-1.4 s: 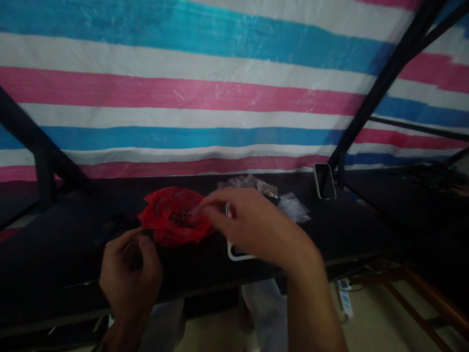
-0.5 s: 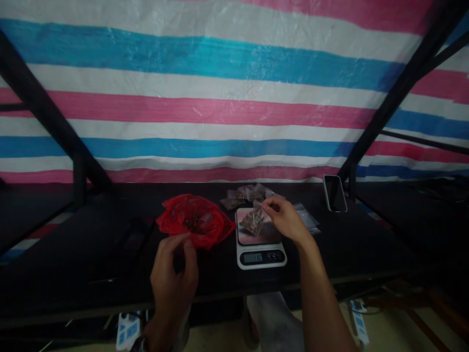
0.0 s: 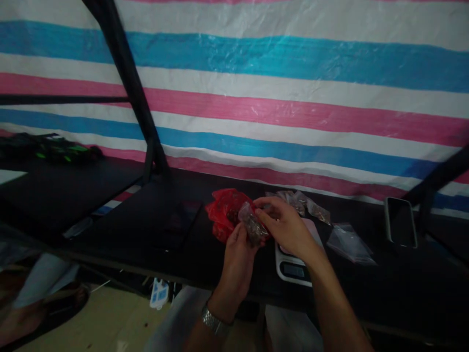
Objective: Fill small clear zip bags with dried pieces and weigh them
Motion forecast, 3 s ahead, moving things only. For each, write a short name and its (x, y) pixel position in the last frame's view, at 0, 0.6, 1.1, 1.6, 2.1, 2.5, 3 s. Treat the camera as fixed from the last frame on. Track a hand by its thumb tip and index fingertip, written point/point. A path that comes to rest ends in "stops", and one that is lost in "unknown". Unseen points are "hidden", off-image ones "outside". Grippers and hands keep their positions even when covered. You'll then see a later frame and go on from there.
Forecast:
small clear zip bag of dried pieces: (253, 226) (250, 232) (248, 229) (247, 225) (251, 221) (252, 227) (271, 220)
left hand: (253, 218)/(255, 220) (247, 224)/(252, 228) (245, 224)/(251, 228) (246, 222)/(245, 219) (248, 228)/(247, 216) (243, 222)/(249, 212) (267, 206)/(268, 210)
right hand: (255, 212)/(250, 206) (248, 217)/(239, 215) (250, 217)/(239, 213) (250, 218)/(244, 213) (266, 208)/(264, 210) (264, 219)/(258, 219) (275, 206)/(274, 201)

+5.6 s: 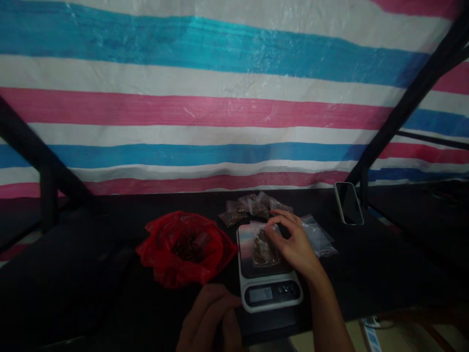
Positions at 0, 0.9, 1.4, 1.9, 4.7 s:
small clear zip bag of dried pieces: (263, 248) (148, 282) (126, 289) (158, 282) (147, 277)
small clear plastic scoop cup: (203, 241) hidden hidden (185, 245) hidden
left hand: (223, 301)/(237, 301) (166, 267)/(161, 273) (154, 268)/(146, 267) (172, 264)/(165, 259) (170, 265)/(148, 255)
right hand: (268, 228)/(266, 229) (192, 245)/(188, 246) (185, 245)/(187, 246) (186, 233)/(195, 231) (190, 239)/(187, 229)

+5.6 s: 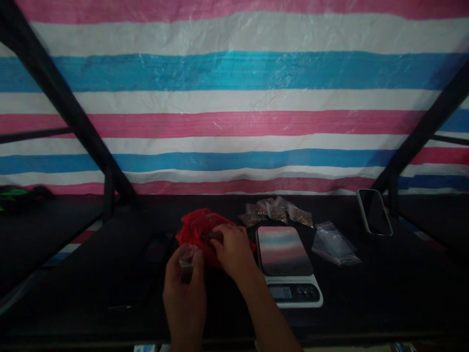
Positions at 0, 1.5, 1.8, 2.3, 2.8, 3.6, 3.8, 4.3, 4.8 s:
small clear zip bag of dried pieces: (187, 260) (201, 254) (210, 251) (198, 253) (256, 250) (287, 252) stops
left hand: (201, 249)/(188, 245) (207, 249)/(201, 239) (213, 252)/(206, 234) (201, 247)/(197, 232) (201, 258)/(208, 231) (223, 283)/(233, 266) (241, 303)/(258, 289) (231, 301)/(244, 295) (232, 294)/(246, 290)
right hand: (213, 241)/(211, 234) (211, 243)/(204, 236) (219, 250)/(210, 240) (220, 236)/(215, 232) (255, 229)/(260, 235) unknown

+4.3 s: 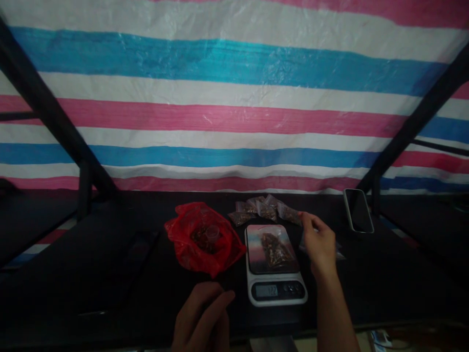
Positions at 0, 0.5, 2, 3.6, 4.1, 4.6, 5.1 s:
small clear zip bag of dried pieces: (274, 250) (274, 250) (174, 247) (179, 252) (193, 253) (194, 251) (193, 258)
small clear plastic scoop cup: (213, 234) (213, 234) (197, 237) (211, 238) (192, 238) (198, 230) hidden
left hand: (216, 302)/(230, 295) (217, 294)/(232, 290) (184, 245)/(177, 232) (183, 249)/(181, 237) (195, 250)/(190, 235) (197, 249)/(191, 235) (165, 245)/(197, 229)
right hand: (303, 211)/(295, 213) (279, 221)/(278, 225) (203, 240)/(199, 240) (213, 229)/(217, 236) (197, 230)/(202, 233) (199, 233)/(200, 231) (204, 237)/(199, 237)

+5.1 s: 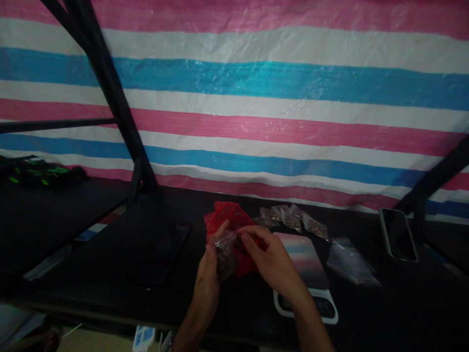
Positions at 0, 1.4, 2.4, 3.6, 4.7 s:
small clear zip bag of dried pieces: (224, 254) (294, 259) (274, 236) (244, 250) (291, 257)
left hand: (210, 238)/(229, 228) (222, 268)/(227, 259) (245, 249)/(245, 239) (242, 250)/(242, 249) (252, 284)/(263, 271)
right hand: (239, 236)/(233, 236) (318, 233)/(311, 245) (285, 218)/(283, 229) (239, 234)/(236, 244) (319, 240)/(314, 247)

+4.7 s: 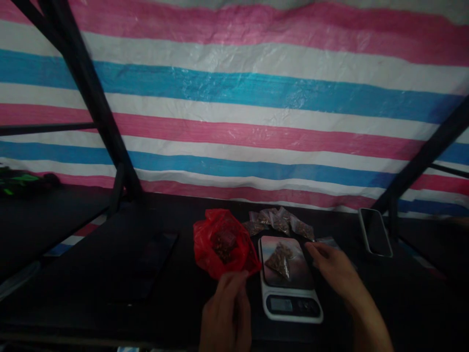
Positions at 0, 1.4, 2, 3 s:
small clear zip bag of dried pieces: (279, 260) (279, 260) (236, 248) (233, 256)
left hand: (239, 292)/(250, 277) (244, 282)/(252, 272) (231, 249)/(229, 246) (234, 255)/(227, 251)
right hand: (304, 243)/(301, 249) (294, 241)/(293, 249) (234, 231)/(230, 235) (227, 241)/(221, 251)

